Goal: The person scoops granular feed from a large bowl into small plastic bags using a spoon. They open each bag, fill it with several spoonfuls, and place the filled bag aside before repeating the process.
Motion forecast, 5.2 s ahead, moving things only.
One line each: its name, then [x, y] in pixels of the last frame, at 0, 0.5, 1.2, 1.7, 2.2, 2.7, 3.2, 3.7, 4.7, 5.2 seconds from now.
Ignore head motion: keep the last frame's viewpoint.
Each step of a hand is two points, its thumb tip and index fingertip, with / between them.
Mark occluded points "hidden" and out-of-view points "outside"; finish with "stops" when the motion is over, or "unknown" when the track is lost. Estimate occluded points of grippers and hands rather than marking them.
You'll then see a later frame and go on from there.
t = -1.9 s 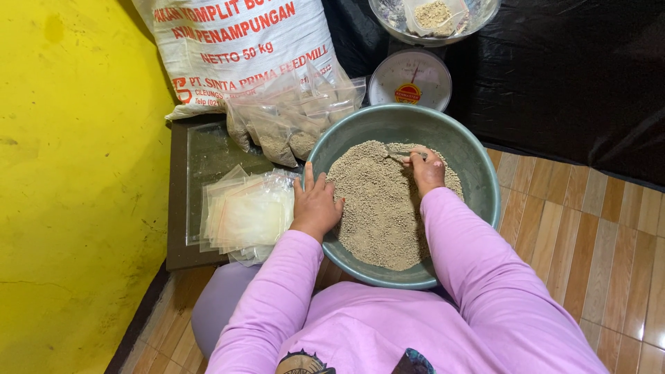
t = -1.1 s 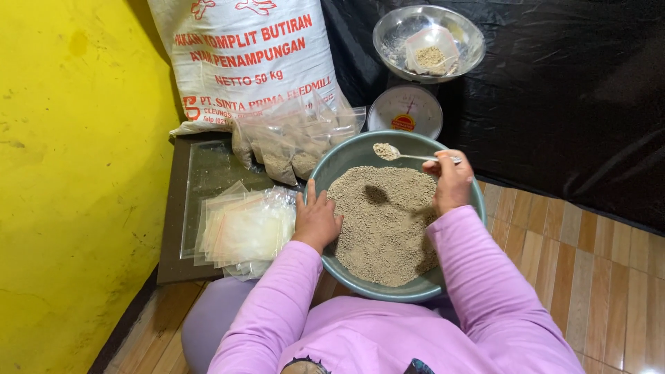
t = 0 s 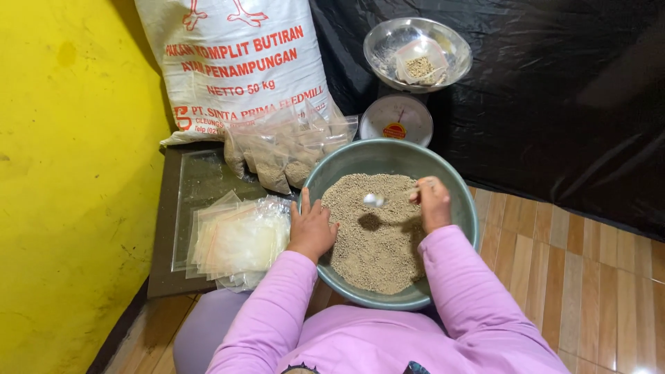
metal spoon: [395, 196] [398, 194] [391, 197] [398, 182] [437, 146] [434, 105] [391, 208] [392, 209] [402, 196] [450, 101]
right hand: [420, 182]/[414, 184] [417, 187]/[412, 187] [407, 190]/[403, 188] [426, 179]/[422, 176] [474, 140]/[470, 137] [480, 84]/[474, 99] [393, 204]/[394, 201] [395, 206]/[393, 206] [427, 187]/[422, 187] [503, 94]/[494, 96]

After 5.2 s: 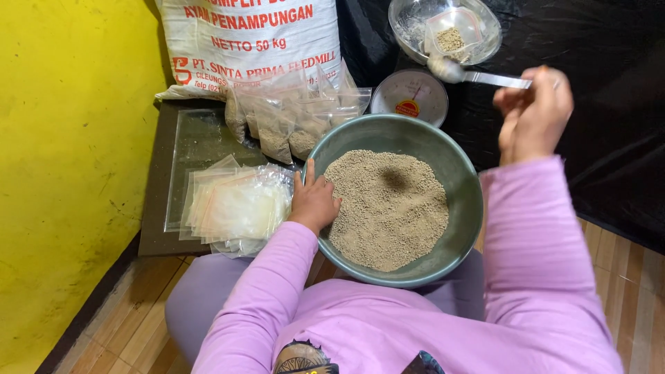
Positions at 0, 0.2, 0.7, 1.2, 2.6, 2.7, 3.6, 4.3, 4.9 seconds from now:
metal spoon: [483, 77] [490, 49] [413, 208] stops
small zip bag filled with feed: [451, 35] [451, 35] [451, 35] [451, 35] [451, 35] [451, 35] [392, 245] [398, 253] [394, 248]
left hand: [342, 199]/[331, 189] [343, 198]/[332, 189] [344, 201]/[331, 191] [343, 200]/[333, 189] [343, 198]/[334, 185] [341, 197]/[334, 182] [377, 235]/[383, 218] [375, 248]/[377, 243] [382, 245]/[385, 235]
right hand: [540, 74]/[530, 75] [554, 30]/[534, 45] [427, 217]/[422, 211] [462, 58]/[491, 29] [425, 260]/[418, 242] [420, 266]/[413, 242] [413, 257]/[415, 253] [430, 255]/[430, 252] [410, 248]/[415, 243]

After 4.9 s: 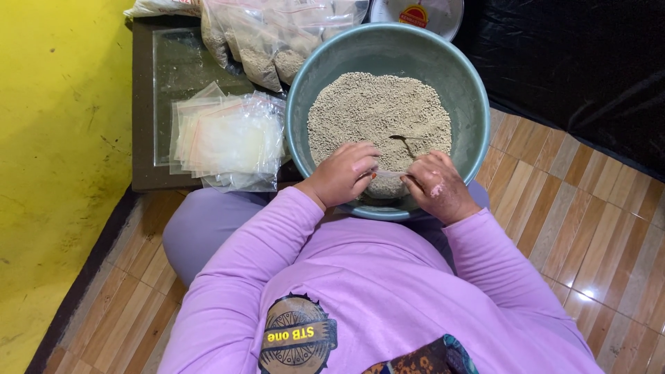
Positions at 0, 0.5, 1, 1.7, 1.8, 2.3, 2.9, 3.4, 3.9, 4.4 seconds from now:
small zip bag filled with feed: [388, 182] [388, 182] [386, 181] [384, 185] [384, 185] [383, 185] [392, 182] [382, 178] [389, 134] [228, 68]
left hand: [373, 178]/[376, 167] [376, 175]/[377, 168] [378, 174]/[378, 168] [379, 175]/[378, 170] [379, 175]/[379, 171] [378, 176]/[380, 173] [382, 173]/[385, 169] [377, 169]/[380, 162] [251, 151]/[255, 139] [186, 137]/[191, 128]
right hand: [404, 182]/[410, 177] [402, 180]/[406, 175] [398, 176]/[399, 173] [392, 178]/[393, 176] [392, 177]/[393, 176] [390, 176]/[390, 175] [400, 175]/[413, 182] [388, 173]/[390, 169] [403, 115]/[416, 116] [232, 29]/[247, 30]

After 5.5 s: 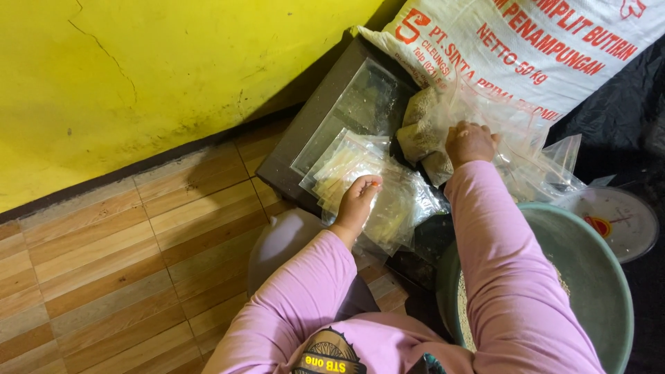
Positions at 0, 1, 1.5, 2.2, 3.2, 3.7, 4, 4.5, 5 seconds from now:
small clear zip bag: hidden hidden [379, 193] [444, 243] [509, 340] [498, 336] [497, 340] [506, 347] [523, 368]
left hand: [377, 185]/[380, 179] [343, 186]/[337, 174] [343, 180]/[347, 183] [437, 227]/[441, 232] [509, 316]/[522, 307] [503, 325]/[481, 318] [494, 326]/[486, 320] [502, 337]/[491, 330] outside
right hand: [451, 128]/[458, 134] [510, 343]/[511, 335] [483, 364]/[485, 365] [496, 355]/[497, 347] [524, 353]/[521, 348] [510, 354]/[510, 350] [507, 354]/[510, 347] [525, 346]/[528, 350] [515, 347]/[518, 349]

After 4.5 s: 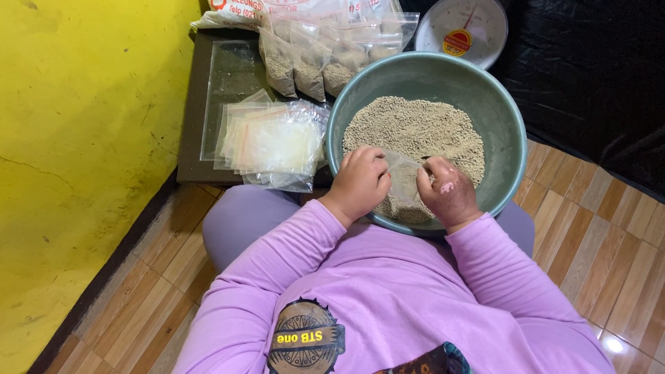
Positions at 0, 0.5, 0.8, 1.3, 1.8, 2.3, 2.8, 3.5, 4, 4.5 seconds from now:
metal spoon: [441, 157] [441, 157] [441, 157] [441, 157] [441, 157] [441, 157] [440, 157] [439, 158] [412, 151] [413, 133]
small clear zip bag: [403, 182] [405, 185] [411, 183] [411, 184] [407, 184] [402, 183] [406, 180] [378, 163] [370, 165] [366, 169]
left hand: [389, 175]/[383, 176] [400, 184]/[401, 182] [405, 187]/[397, 188] [411, 193]/[402, 193] [397, 178]/[397, 177] [400, 172]/[398, 173] [397, 175]/[394, 177] [372, 155]/[369, 155] [357, 160]/[353, 160] [353, 166]/[349, 165]
right hand: [420, 171]/[425, 173] [407, 176]/[411, 176] [425, 174]/[428, 171] [417, 168]/[422, 179] [430, 156]/[430, 171] [406, 180]/[413, 180] [414, 160]/[423, 172] [440, 160]/[441, 158] [412, 153]/[415, 154] [426, 126]/[420, 129]

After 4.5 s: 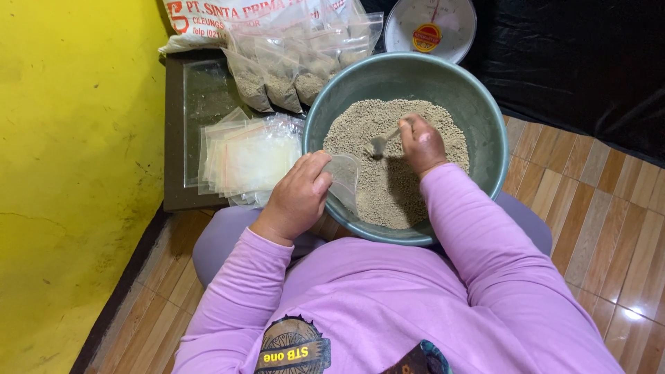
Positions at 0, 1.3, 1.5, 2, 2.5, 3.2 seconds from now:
metal spoon: [391, 136] [412, 115] [415, 116] [383, 136] [403, 133] [395, 136]
small clear zip bag: [344, 182] [356, 174] [358, 173] [356, 173] stops
left hand: [330, 180]/[326, 180] [346, 165]/[342, 164] [347, 163]/[344, 162] [344, 160]/[342, 161] [341, 166]/[339, 162] [340, 168]/[337, 168]
right hand: [402, 128]/[398, 130] [445, 95]/[438, 96] [449, 92]/[440, 94] [404, 127]/[400, 127] [423, 120]/[419, 124] [418, 120]/[414, 123]

